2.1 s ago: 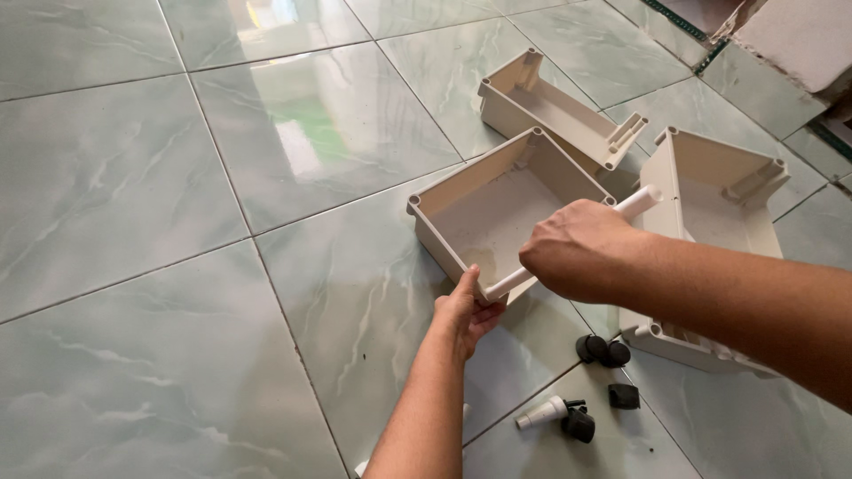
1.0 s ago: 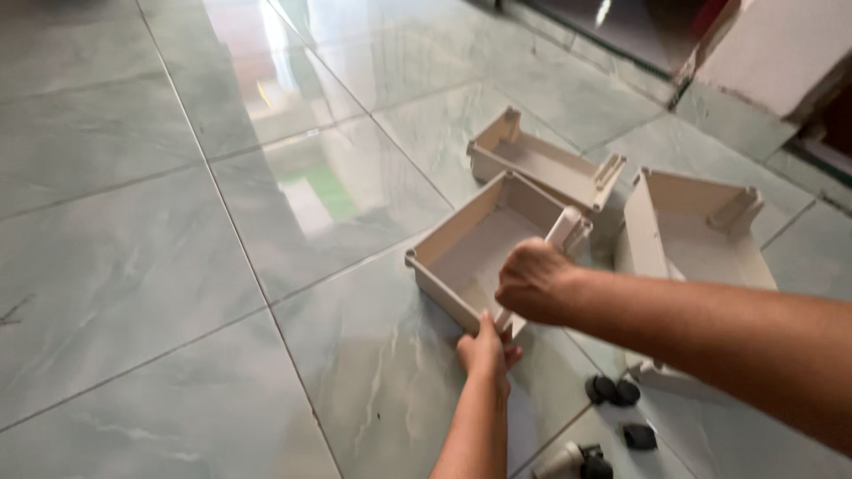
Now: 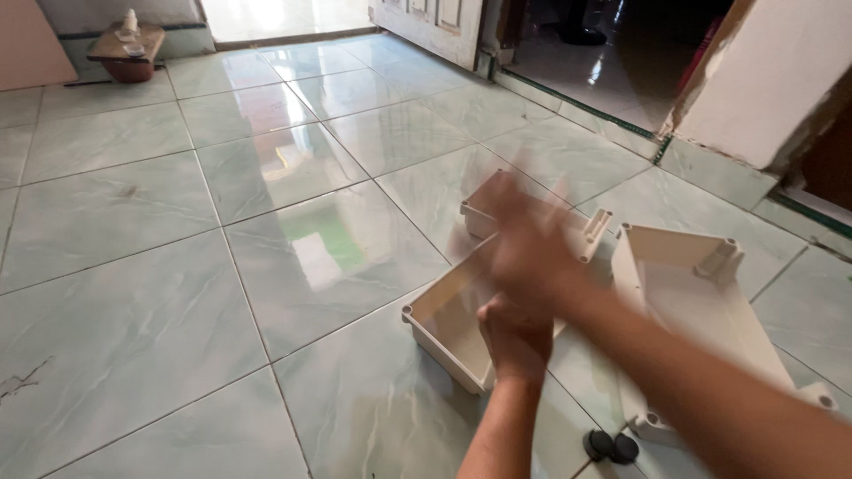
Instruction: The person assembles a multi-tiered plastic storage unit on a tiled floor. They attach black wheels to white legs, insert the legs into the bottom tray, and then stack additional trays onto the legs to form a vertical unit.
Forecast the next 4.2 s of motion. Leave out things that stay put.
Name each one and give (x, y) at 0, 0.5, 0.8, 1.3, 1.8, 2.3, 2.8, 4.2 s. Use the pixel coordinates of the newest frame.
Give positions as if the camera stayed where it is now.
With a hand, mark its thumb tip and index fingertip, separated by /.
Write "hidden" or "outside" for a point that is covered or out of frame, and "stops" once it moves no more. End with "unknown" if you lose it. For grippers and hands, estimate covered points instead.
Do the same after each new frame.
beige plastic tray: (477, 317) (477, 317) (477, 317) (514, 317) (463, 300) (411, 274) (459, 270) (571, 382)
white plastic leg tube: hidden hidden hidden (559, 365) (585, 360) (543, 358) (541, 437) (492, 381)
left hand: (510, 287)/(516, 305) (497, 279)/(508, 263) (497, 273)/(513, 262) (479, 388)/(446, 371) (437, 357)/(473, 370) (347, 303)/(380, 287) (372, 313)/(379, 309) (550, 433)/(536, 409)
right hand: (447, 242)/(473, 184) (445, 248)/(462, 208) (434, 255)/(472, 165) (563, 343)/(598, 344) (553, 379)/(542, 362) (516, 357)/(515, 333) (473, 359)/(487, 407) (620, 451)/(609, 435)

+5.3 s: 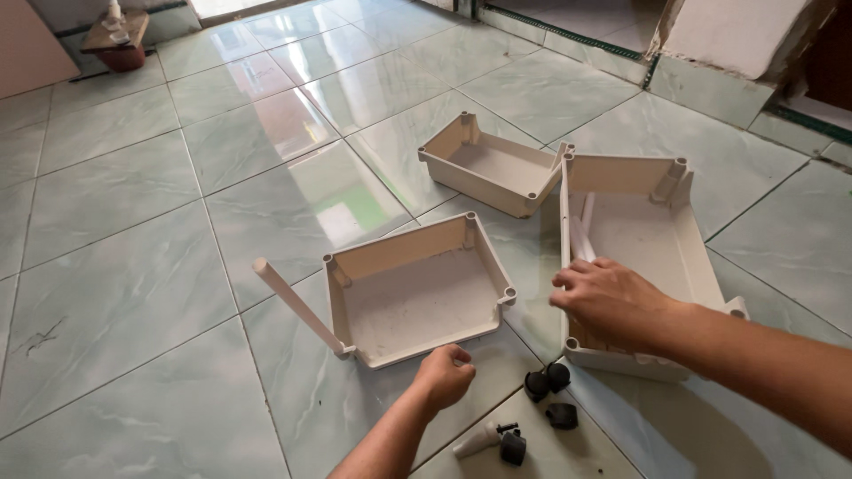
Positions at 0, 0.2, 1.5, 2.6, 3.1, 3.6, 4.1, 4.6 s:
beige plastic tray: (417, 290) (417, 290) (417, 290) (423, 288) (402, 295) (379, 296) (366, 291) (360, 281)
white plastic leg tube: (575, 246) (575, 246) (575, 246) (581, 266) (544, 252) (554, 260) (475, 247) (474, 264)
short white connector with black pin: (477, 440) (477, 440) (487, 398) hidden hidden (392, 420) stops
left hand: (469, 369)/(466, 357) (461, 366)/(457, 356) (495, 385)/(493, 371) (508, 315)/(492, 293) (481, 323)/(478, 318) (471, 331)/(467, 330) (461, 336)/(466, 322) (455, 321)/(454, 319)
right hand: (580, 309)/(557, 303) (570, 300)/(554, 292) (553, 389)/(537, 378) (573, 266)/(576, 244) (536, 265)/(525, 259) (508, 295)/(506, 296) (490, 305)/(501, 295) (468, 305)/(475, 305)

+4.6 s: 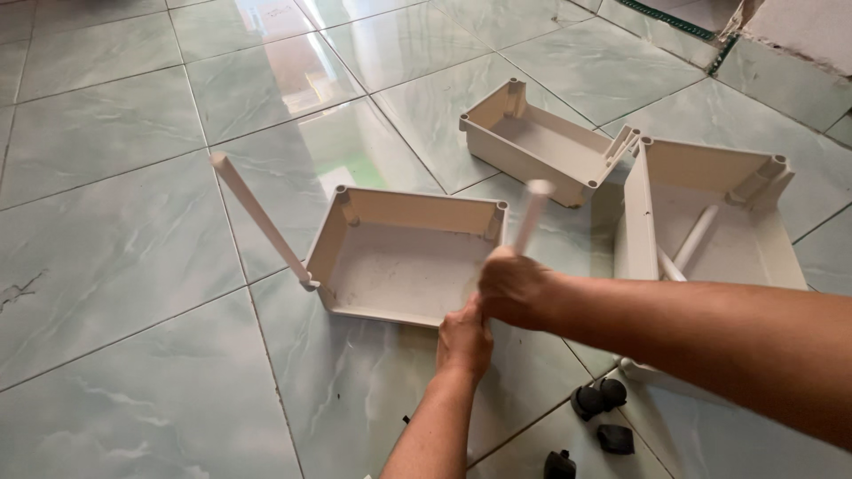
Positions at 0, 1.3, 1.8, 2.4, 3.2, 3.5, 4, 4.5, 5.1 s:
beige plastic tray: (406, 258) (460, 214) (458, 220) (471, 236) (451, 220) (450, 217) (433, 251) (441, 229) (441, 229)
white plastic leg tube: (261, 218) (391, 70) (413, 69) (450, 67) stops
white plastic leg tube: (516, 246) hidden (386, 216) (351, 205) stops
white plastic leg tube: (674, 271) (679, 289) (690, 254) (600, 295) (499, 244) (497, 256) (470, 275) (486, 247) (486, 247)
white plastic leg tube: (692, 243) (692, 243) (692, 243) (692, 243) (692, 243) (692, 243) (692, 243) (692, 243) (750, 249)
left hand: (486, 308)/(484, 305) (443, 294)/(415, 289) (515, 312)/(508, 259) (491, 332)/(485, 312) (482, 316)/(478, 304) (466, 305)/(473, 293) (470, 346)/(445, 290) (466, 323)/(446, 320) (667, 179)/(635, 173)
right hand: (502, 292)/(510, 292) (645, 238)/(665, 230) (678, 246)/(683, 209) (542, 313)/(525, 308) (495, 309)/(492, 291) (484, 321)/(477, 301) (455, 356)/(441, 330) (678, 241)/(675, 223) (678, 255)/(668, 234)

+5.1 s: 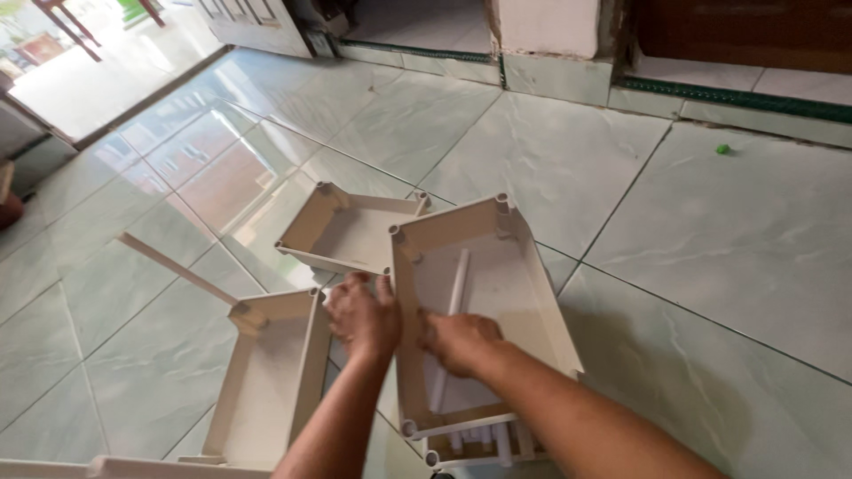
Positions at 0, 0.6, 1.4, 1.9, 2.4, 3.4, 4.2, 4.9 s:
beige plastic tray: (264, 383) (247, 402) (214, 447) (226, 444) (224, 419) (219, 420) (208, 426) (161, 459)
white plastic leg tube: (177, 269) (165, 273) (108, 392) (37, 419) stops
white plastic leg tube: (53, 468) (3, 473) outside outside stops
white plastic leg tube: (173, 470) outside outside outside stops
white plastic leg tube: (450, 330) (348, 292) (287, 436) (273, 449) (227, 433) (235, 410) (280, 394) (193, 427)
left hand: (384, 279)/(365, 280) (292, 387)/(296, 366) (309, 478)/(297, 453) outside/(309, 467) (302, 465)/(303, 448) (292, 459)/(294, 453) (286, 469)/(279, 452) (230, 392)/(243, 371)
right hand: (421, 345)/(421, 318) (347, 296)/(358, 274) (295, 440)/(297, 442) (297, 452)/(309, 453) (267, 429)/(276, 433) (282, 432)/(288, 428) (297, 446)/(299, 430) (121, 426)/(111, 364)

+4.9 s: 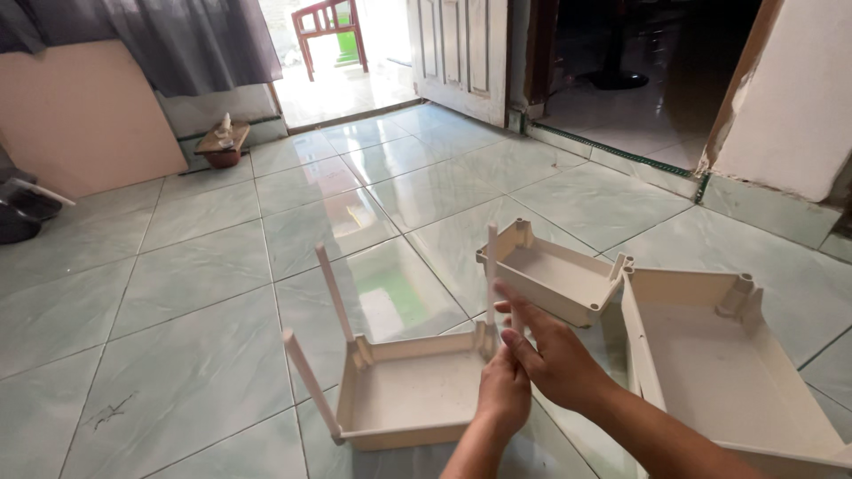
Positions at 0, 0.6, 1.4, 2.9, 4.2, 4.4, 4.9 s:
beige plastic tray: (415, 390) (427, 368) (418, 359) (479, 386) (487, 391) stops
beige plastic tray: (719, 373) (719, 373) (719, 373) (719, 373) (765, 318) (805, 233) (689, 198)
white plastic leg tube: (491, 273) (433, 388) (340, 382) (392, 380) (390, 388) stops
white plastic leg tube: (334, 293) (489, 264) (496, 284) (574, 339) (581, 337) stops
white plastic leg tube: (313, 385) (405, 246) (428, 236) (527, 265) (557, 259) (557, 259) hidden
white plastic leg tube: (509, 366) (330, 353) (306, 303) (385, 293) (386, 304) stops
left hand: (522, 354)/(524, 344) (343, 354)/(326, 360) (316, 319)/(338, 360) (370, 311)/(395, 345) (721, 412)/(641, 307) (792, 411)/(664, 278) (696, 290)/(609, 229)
right hand: (505, 332)/(501, 286) (521, 310)/(527, 263) (491, 222)/(487, 234) (581, 274)/(568, 288) (746, 360)/(747, 359) (757, 262)/(772, 273) (591, 218)/(597, 226)

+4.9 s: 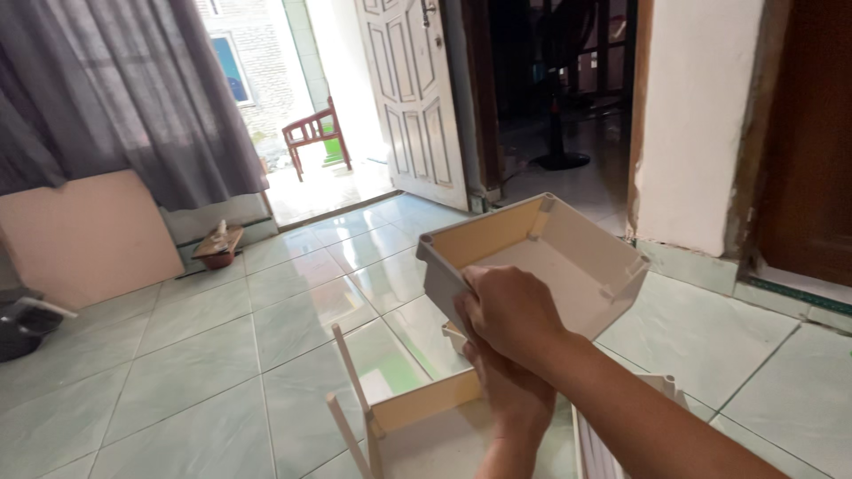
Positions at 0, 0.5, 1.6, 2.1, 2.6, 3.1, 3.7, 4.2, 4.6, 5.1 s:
beige plastic tray: (535, 273) (413, 312) (402, 329) (396, 326) (401, 328) (407, 338) (392, 360) (380, 375) stops
white plastic leg tube: (349, 436) (349, 436) (349, 436) (349, 436) (349, 436) (345, 438) (387, 453) (391, 455) (395, 454) (396, 460)
left hand: (550, 335)/(491, 298) (343, 332)/(324, 322) (334, 355)/(327, 365) (329, 360)/(324, 363) (325, 368)/(328, 371) (327, 372)/(334, 385) (401, 403)/(398, 401) (404, 402)/(401, 405) (407, 404)/(401, 406) (415, 410)/(401, 419)
right hand: (461, 294)/(470, 298) (504, 277)/(515, 245) (505, 298)/(495, 299) (497, 305)/(488, 297) (498, 307)/(493, 306) (501, 311)/(513, 300) (401, 382)/(388, 367) (406, 380)/(394, 369) (403, 386)/(394, 374) (393, 390)/(405, 390)

